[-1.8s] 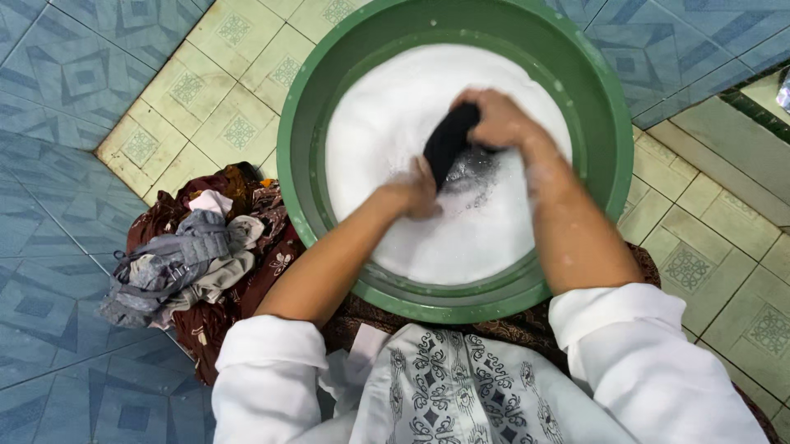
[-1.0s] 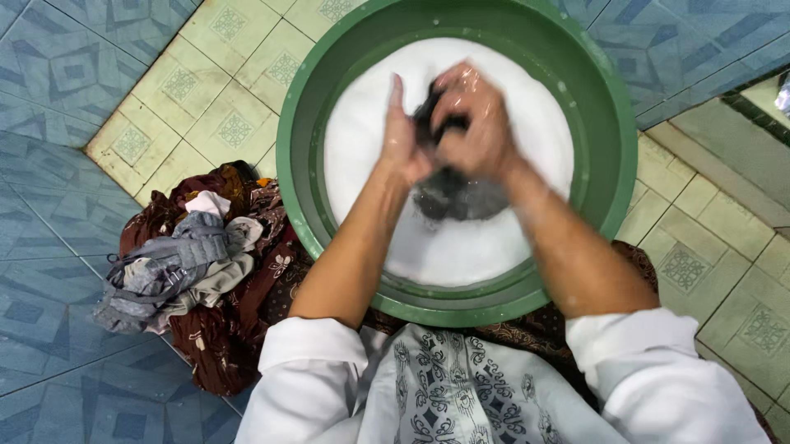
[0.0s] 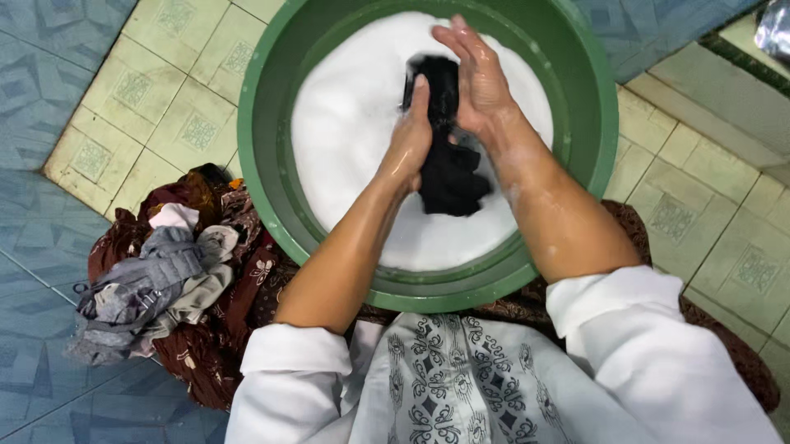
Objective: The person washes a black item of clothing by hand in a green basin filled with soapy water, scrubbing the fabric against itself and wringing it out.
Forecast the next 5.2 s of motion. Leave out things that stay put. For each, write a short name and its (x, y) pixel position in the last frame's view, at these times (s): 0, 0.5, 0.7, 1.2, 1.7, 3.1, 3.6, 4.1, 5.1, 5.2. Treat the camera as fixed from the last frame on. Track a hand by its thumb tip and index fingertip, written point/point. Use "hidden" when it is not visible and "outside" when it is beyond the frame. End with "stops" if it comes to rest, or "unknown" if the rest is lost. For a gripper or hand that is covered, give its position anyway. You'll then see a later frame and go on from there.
black garment: (446, 142) (432, 167) (413, 125) (446, 135) (431, 133) (426, 152) (375, 116) (401, 112) (424, 94) (425, 129)
left hand: (424, 79)/(453, 105) (373, 73)/(415, 83) (396, 56)/(403, 57) (445, 95)/(466, 117) (425, 79)/(440, 92) (436, 87)/(453, 103) (313, 33)/(321, 63) (423, 164)/(405, 127) (404, 131)/(397, 97) (409, 153)/(398, 120)
right hand: (460, 21)/(431, 37) (393, 83)/(403, 55) (430, 53)/(420, 42) (431, 28)/(445, 56) (472, 20)/(429, 42) (417, 69)/(432, 85) (409, 174)/(404, 161) (452, 147)/(449, 143) (448, 114)/(437, 73) (428, 131)/(424, 106)

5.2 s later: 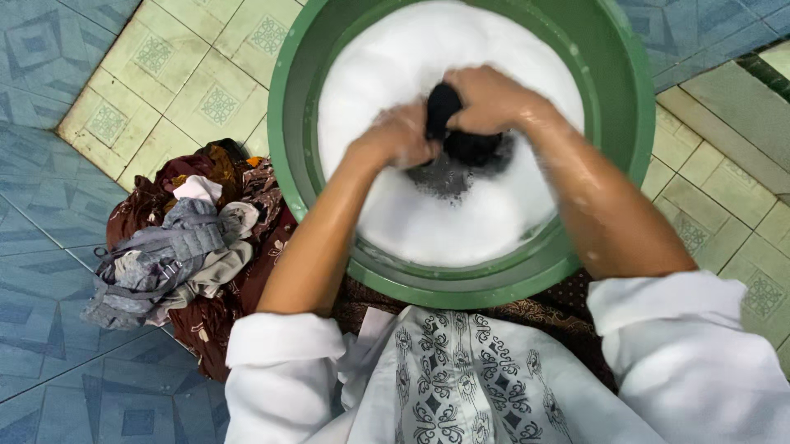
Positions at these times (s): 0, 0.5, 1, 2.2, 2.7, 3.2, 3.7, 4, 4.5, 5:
black garment: (452, 123) (459, 181) (474, 71) (478, 73) (455, 146) (455, 155) (449, 59) (451, 137) (457, 141) (459, 44)
left hand: (433, 147)/(424, 112) (440, 189)/(437, 172) (438, 95)/(439, 24) (442, 98)/(447, 51) (431, 158)/(437, 125) (434, 171)/(439, 157) (413, 52)/(424, 33) (443, 156)/(422, 107) (445, 149)/(440, 129) (438, 65)/(450, 39)
right hand: (455, 126)/(452, 100) (451, 183)/(452, 162) unknown

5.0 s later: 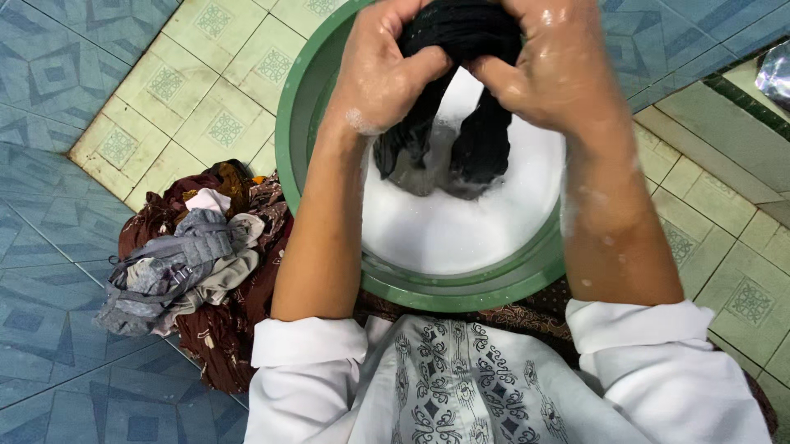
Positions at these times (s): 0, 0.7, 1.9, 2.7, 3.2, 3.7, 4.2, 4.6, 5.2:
black garment: (459, 49) (451, 168) (445, 176) (438, 159) (460, 147) (412, 111) (444, 149) (469, 102) (449, 106)
left hand: (441, 67)/(452, 46) (442, 194)/(442, 177) (442, 191)/(439, 177) (421, 183)/(418, 174) (450, 141)/(449, 116) (360, 60)/(361, 40) (451, 193)/(441, 177) (438, 84)/(452, 117) (456, 84)/(463, 89)
right hand: (474, 72)/(471, 31) (452, 179)/(456, 175) (458, 185)/(459, 183) (464, 189)/(470, 177) (469, 151)/(459, 142) (445, 160)/(423, 146) (472, 163)/(464, 144) (476, 91)/(468, 87) (463, 59)/(469, 81)

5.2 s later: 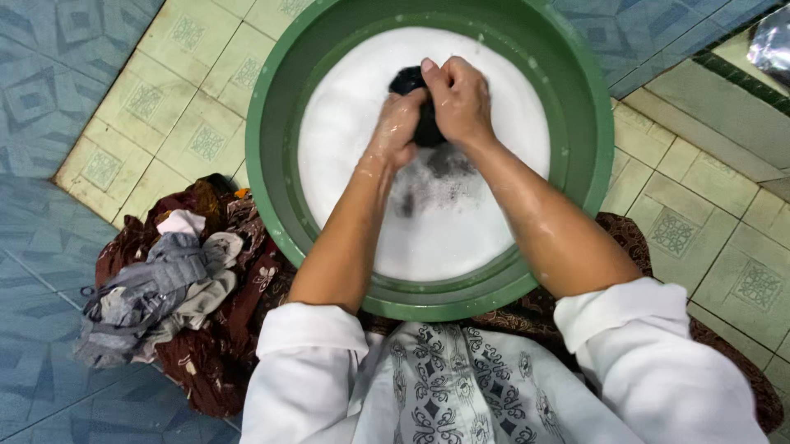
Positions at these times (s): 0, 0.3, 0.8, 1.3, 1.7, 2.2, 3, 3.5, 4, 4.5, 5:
black garment: (423, 109) (443, 134) (464, 147) (453, 135) (469, 145) (451, 131) (456, 136) (465, 132) (405, 133) (468, 173) (454, 107)
left hand: (429, 86)/(437, 90) (441, 86)/(447, 72) (450, 103)/(472, 97) (450, 86)/(466, 122) (447, 95)/(475, 102) (447, 86)/(463, 124) (465, 96)/(477, 122) (461, 94)/(471, 113) (401, 123)/(382, 119) (427, 191)/(407, 164) (449, 100)/(439, 73)
right hand: (432, 61)/(443, 81) (491, 28)/(468, 33) (462, 38)/(473, 40) (491, 28)/(464, 42) (455, 45)/(461, 50) (467, 35)/(454, 45) (492, 21)/(462, 42) (472, 46)/(476, 60) (433, 167)/(427, 150) (469, 152)/(468, 149) (453, 76)/(457, 61)

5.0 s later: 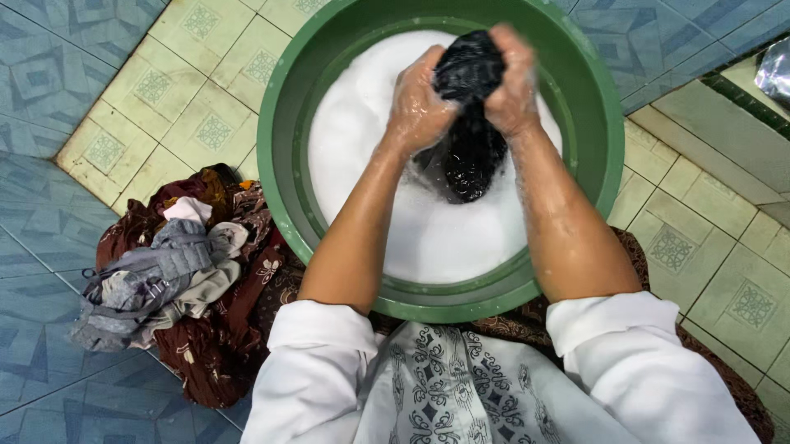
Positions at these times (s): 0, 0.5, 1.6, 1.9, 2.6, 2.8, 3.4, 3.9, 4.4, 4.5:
black garment: (468, 109) hidden (449, 113) (433, 151) (465, 126) (469, 95) (429, 168) (442, 140) (439, 81) (447, 82)
left hand: (464, 100)/(454, 74) (428, 206)/(423, 185) (440, 113)/(424, 85) (432, 188)/(429, 168) (456, 132)/(452, 106) (464, 101)/(455, 50) (418, 198)/(410, 173) (430, 134)/(421, 125) (432, 111)/(411, 69) (437, 126)/(413, 80)
right hand: (469, 77)/(473, 62) (457, 187)/(459, 171) (465, 111)/(456, 78) (439, 189)/(446, 181) (476, 146)/(467, 82) (470, 125)/(474, 73) (451, 189)/(451, 178) (442, 148)/(435, 129) (478, 107)/(458, 78) (500, 82)/(474, 64)

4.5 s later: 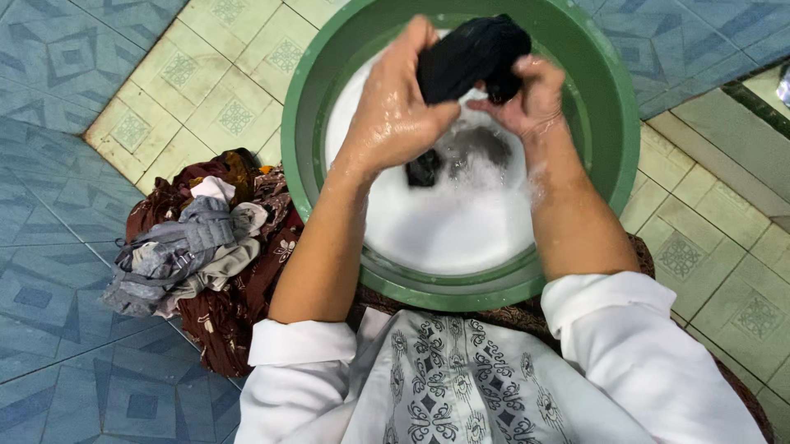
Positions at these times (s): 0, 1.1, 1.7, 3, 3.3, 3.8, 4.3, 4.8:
black garment: (463, 62) (441, 105) (422, 123) (448, 139) (474, 140) (471, 150) (468, 133) (472, 136)
left hand: (452, 102)/(430, 55) (414, 78)/(458, 101) (424, 96)/(432, 103) (422, 53)/(456, 64) (458, 84)/(486, 114) (457, 94)/(485, 108) (464, 92)/(477, 115) (469, 102)/(479, 118)
right hand: (515, 65)/(490, 47) (435, 107)/(440, 100) (409, 145)/(414, 148) (468, 84)/(466, 46) (532, 38)/(473, 53) (465, 61)/(475, 56) (524, 29)/(464, 43) (481, 44)/(482, 67)

